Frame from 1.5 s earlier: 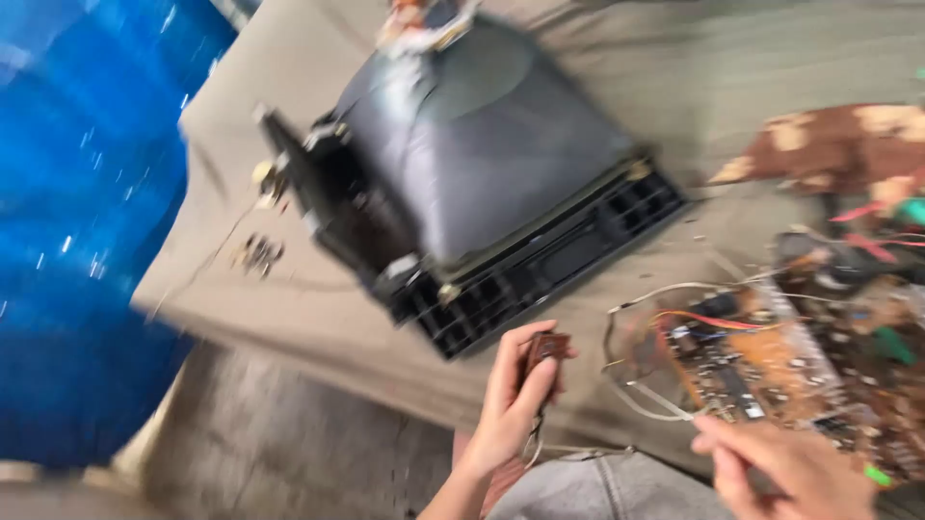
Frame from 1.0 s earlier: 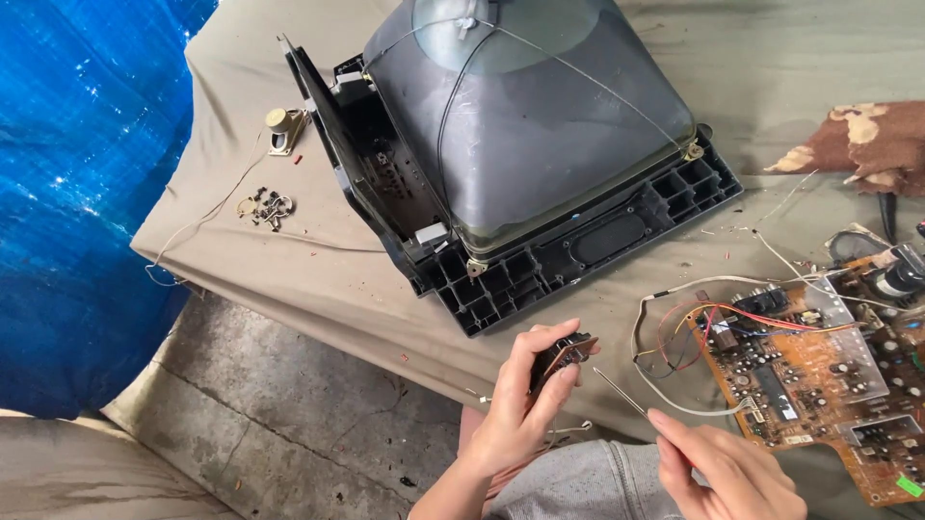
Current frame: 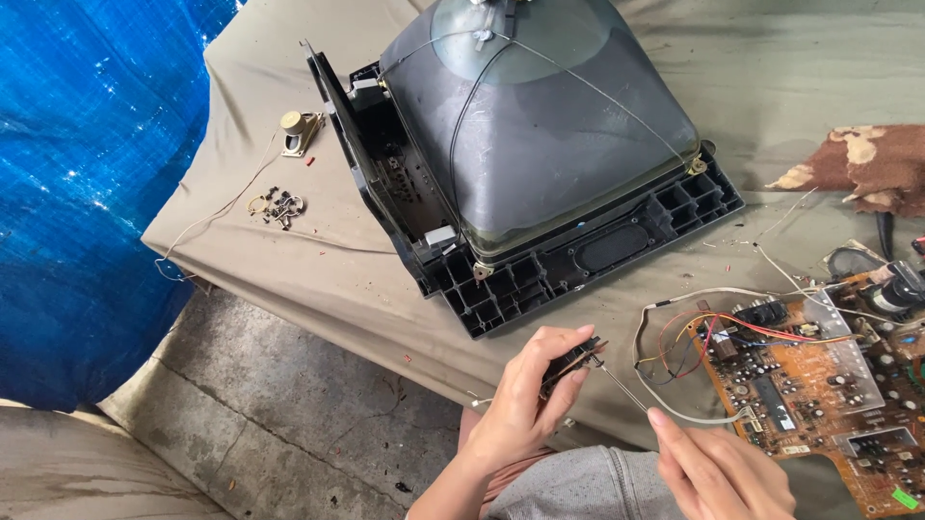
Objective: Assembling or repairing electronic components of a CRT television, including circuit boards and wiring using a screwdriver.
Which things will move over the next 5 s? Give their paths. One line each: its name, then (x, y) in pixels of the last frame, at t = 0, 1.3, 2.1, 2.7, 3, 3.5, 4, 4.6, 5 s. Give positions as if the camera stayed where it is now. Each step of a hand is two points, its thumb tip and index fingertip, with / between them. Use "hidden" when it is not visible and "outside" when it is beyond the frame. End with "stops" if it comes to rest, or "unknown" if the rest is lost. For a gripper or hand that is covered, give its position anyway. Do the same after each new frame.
red-handled screwdriver: (633, 397) (634, 415) (618, 401) (617, 426) (616, 422) (625, 443) (616, 454) (615, 437) (617, 442)
narrow brown circuit board with wires: (572, 364) (580, 363) (575, 360) (572, 386) (574, 382) (581, 403) (568, 417) (571, 400) (577, 405)
black plastic button strip: (559, 363) (566, 368) (560, 366) (552, 382) (558, 388) (559, 404) (550, 419) (556, 402) (563, 407)
left hand: (581, 370)/(587, 333) (561, 363)/(583, 342) (565, 365)/(573, 342) (554, 400)/(578, 374) (562, 402)/(575, 369) (573, 421)/(586, 376) (557, 446)/(581, 382) (574, 420)/(570, 369) (575, 430)/(575, 374)
right hand: (672, 432)/(657, 416) (661, 422)/(612, 425) (639, 427)/(640, 409) (648, 444)/(645, 485) (642, 441)/(646, 480) (647, 458)/(630, 478) (647, 472)/(626, 471) (631, 455)/(645, 435) (646, 468)/(639, 466)

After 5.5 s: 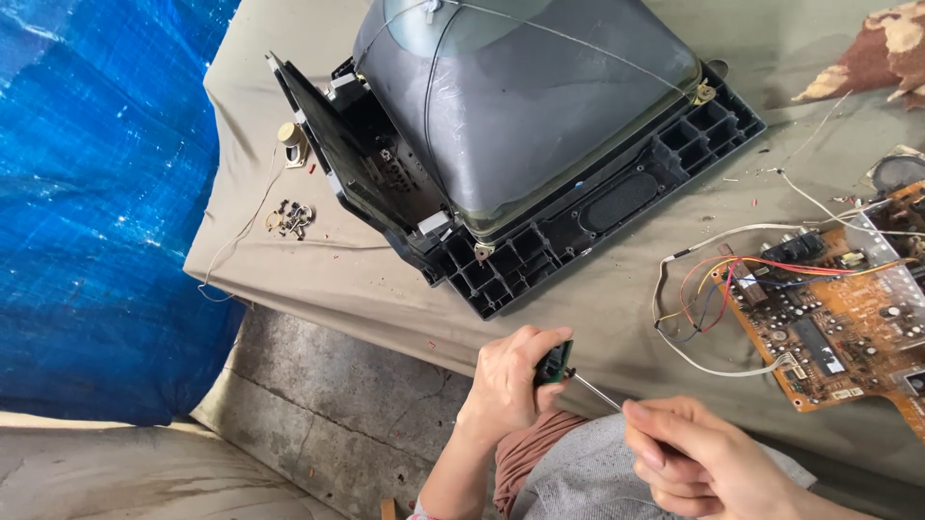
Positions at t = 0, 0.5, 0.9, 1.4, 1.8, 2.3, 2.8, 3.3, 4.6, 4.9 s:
red-handled screwdriver: (607, 399) (627, 402) (610, 390) (590, 370) (595, 357) (606, 371) (616, 396) (629, 402) (616, 423) (605, 431)
narrow brown circuit board with wires: (559, 361) (554, 367) (537, 367) (525, 360) (533, 368) (533, 371) (544, 365) (564, 366) (563, 386) (546, 394)
black plastic button strip: (546, 365) (537, 371) (521, 373) (515, 341) (518, 361) (523, 345) (527, 366) (546, 368) (545, 388) (527, 394)
left hand: (558, 381)/(558, 332) (562, 392)/(547, 336) (531, 397)/(559, 335) (512, 349)/(548, 310) (504, 317)/(572, 306) (526, 347)/(570, 318) (545, 377)/(573, 337) (564, 376)/(592, 344) (560, 408)/(586, 362) (544, 426)/(576, 370)
right hand: (632, 406)/(662, 460) (642, 420)/(621, 406) (635, 405)/(635, 377) (630, 399)/(615, 360) (643, 392)/(619, 352) (640, 413)/(625, 363) (644, 418)/(637, 380) (652, 425)/(663, 409) (646, 433)/(673, 486) (629, 444)/(627, 484)

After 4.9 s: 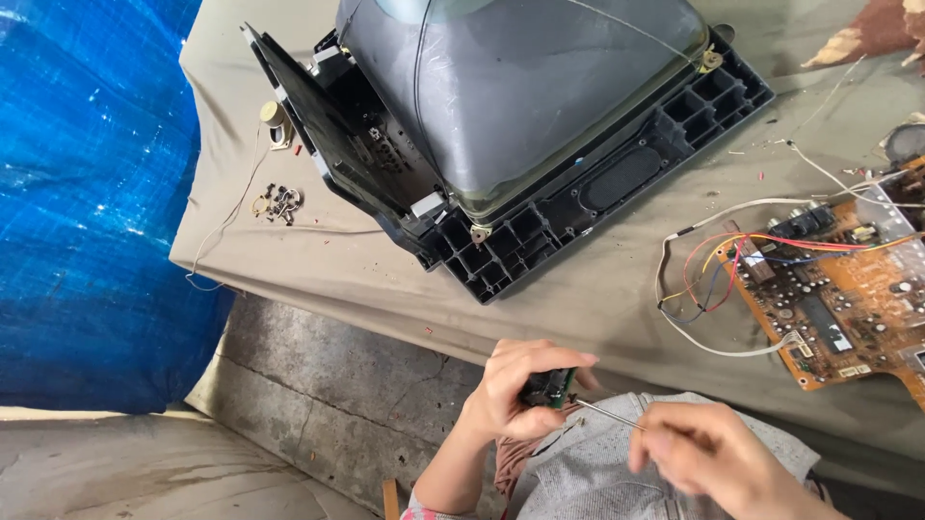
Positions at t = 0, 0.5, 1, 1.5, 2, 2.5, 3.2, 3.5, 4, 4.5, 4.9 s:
red-handled screwdriver: (619, 419) (628, 423) (628, 410) (630, 389) (619, 364) (608, 380) (612, 368) (606, 358) (623, 329) (638, 285) (692, 280)
narrow brown circuit board with wires: (561, 387) (567, 399) (567, 379) (571, 356) (543, 357) (550, 357) (551, 344) (552, 342) (566, 318) (589, 282) (603, 282)
black plastic button strip: (541, 389) (544, 403) (539, 390) (543, 366) (529, 340) (532, 349) (531, 353) (532, 349) (548, 324) (577, 286) (587, 290)
left hand: (561, 423)/(592, 360) (578, 429)/(587, 361) (575, 409)/(588, 351) (578, 381)/(586, 332) (534, 341)/(578, 318) (540, 354)/(579, 323) (563, 360)/(561, 340) (563, 351)/(569, 310) (576, 319)/(586, 292) (604, 274)/(609, 262) (614, 279)/(617, 252)
right hand: (645, 433)/(642, 473) (655, 440)/(653, 408) (663, 432)/(651, 431) (656, 411)/(654, 445) (647, 388)/(645, 428) (640, 398)/(635, 446) (636, 388)/(612, 414) (641, 380)/(626, 356) (650, 340)/(619, 361) (654, 304)/(647, 291) (653, 294)/(644, 295)

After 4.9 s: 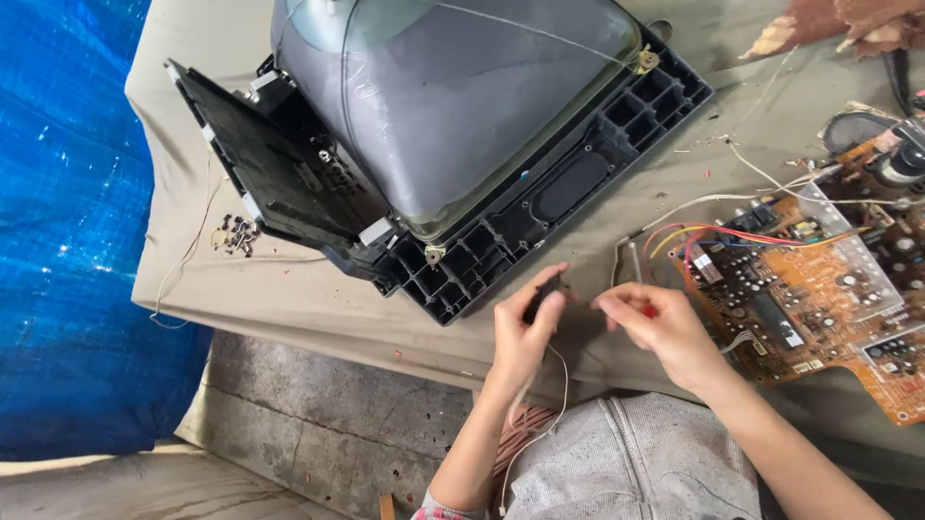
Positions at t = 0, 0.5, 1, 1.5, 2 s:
red-handled screwdriver: (640, 285) (622, 288) (638, 293) (603, 301) (634, 312)
narrow brown circuit board with wires: (551, 296) (593, 329) (592, 327) (574, 334) (530, 388)
black plastic button strip: (536, 305) (574, 338) (573, 335) (553, 351) (529, 369)
left hand: (561, 292)/(563, 264) (614, 350)/(595, 295) (607, 342)/(601, 292) (585, 293)/(599, 303) (548, 412)/(577, 346)
right hand: (604, 301)/(597, 303) (612, 328)/(608, 341) (608, 330)/(605, 323) (610, 302)/(611, 303) (625, 339)/(639, 355)

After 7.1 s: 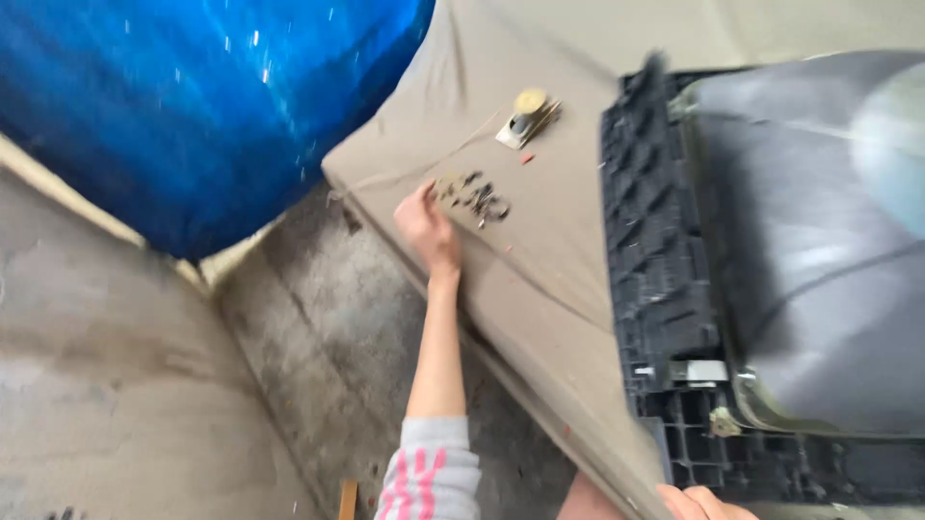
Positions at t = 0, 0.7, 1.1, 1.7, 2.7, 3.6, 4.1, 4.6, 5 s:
left hand: (428, 201)/(432, 184) outside outside outside outside outside outside outside outside
right hand: (683, 493)/(661, 487) outside outside outside outside outside outside outside outside

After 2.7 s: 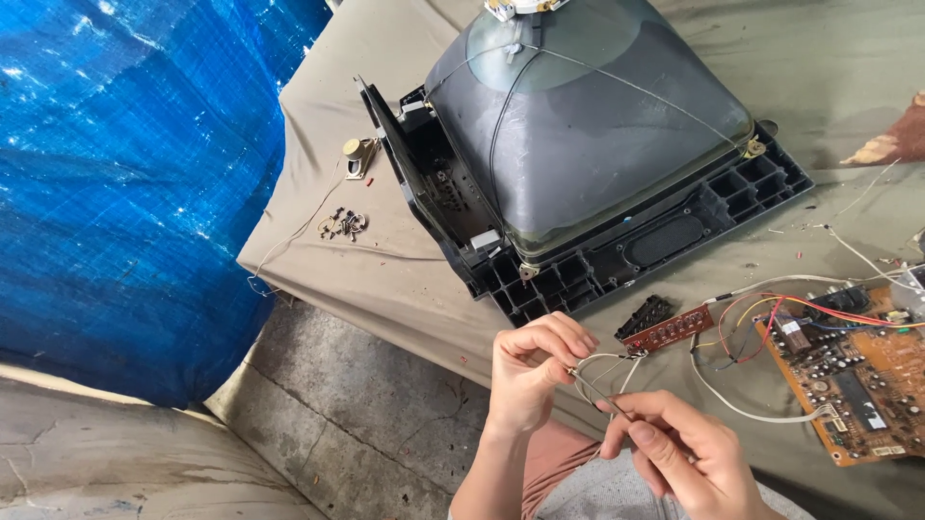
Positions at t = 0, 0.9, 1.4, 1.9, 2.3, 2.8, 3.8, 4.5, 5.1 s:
red-handled screwdriver: (610, 403) (633, 392) (686, 385) (686, 384) (692, 389) (686, 410) (723, 387) (740, 296) (662, 258)
narrow brown circuit board with wires: (668, 331) (668, 331) (668, 331) (668, 331) (668, 331) (668, 331) (671, 316) (654, 324) (641, 323)
black plastic button strip: (645, 316) (645, 316) (645, 316) (645, 316) (645, 316) (645, 316) (656, 305) (671, 343) (665, 341)
left hand: (572, 373)/(575, 364) (611, 373)/(605, 363) (666, 360)/(665, 352) (663, 360)/(662, 352) (667, 355)/(664, 349) (675, 378)/(677, 375) (662, 327)/(651, 305) (663, 330)/(677, 322) (645, 323)/(660, 293)
right hand: (640, 429)/(605, 408) (676, 425)/(648, 394) (726, 417)/(697, 388) (724, 417)/(696, 384) (709, 409)/(706, 367) (700, 439)/(677, 385) (721, 398)/(705, 353) (742, 321)/(737, 266) (666, 265)/(636, 233)

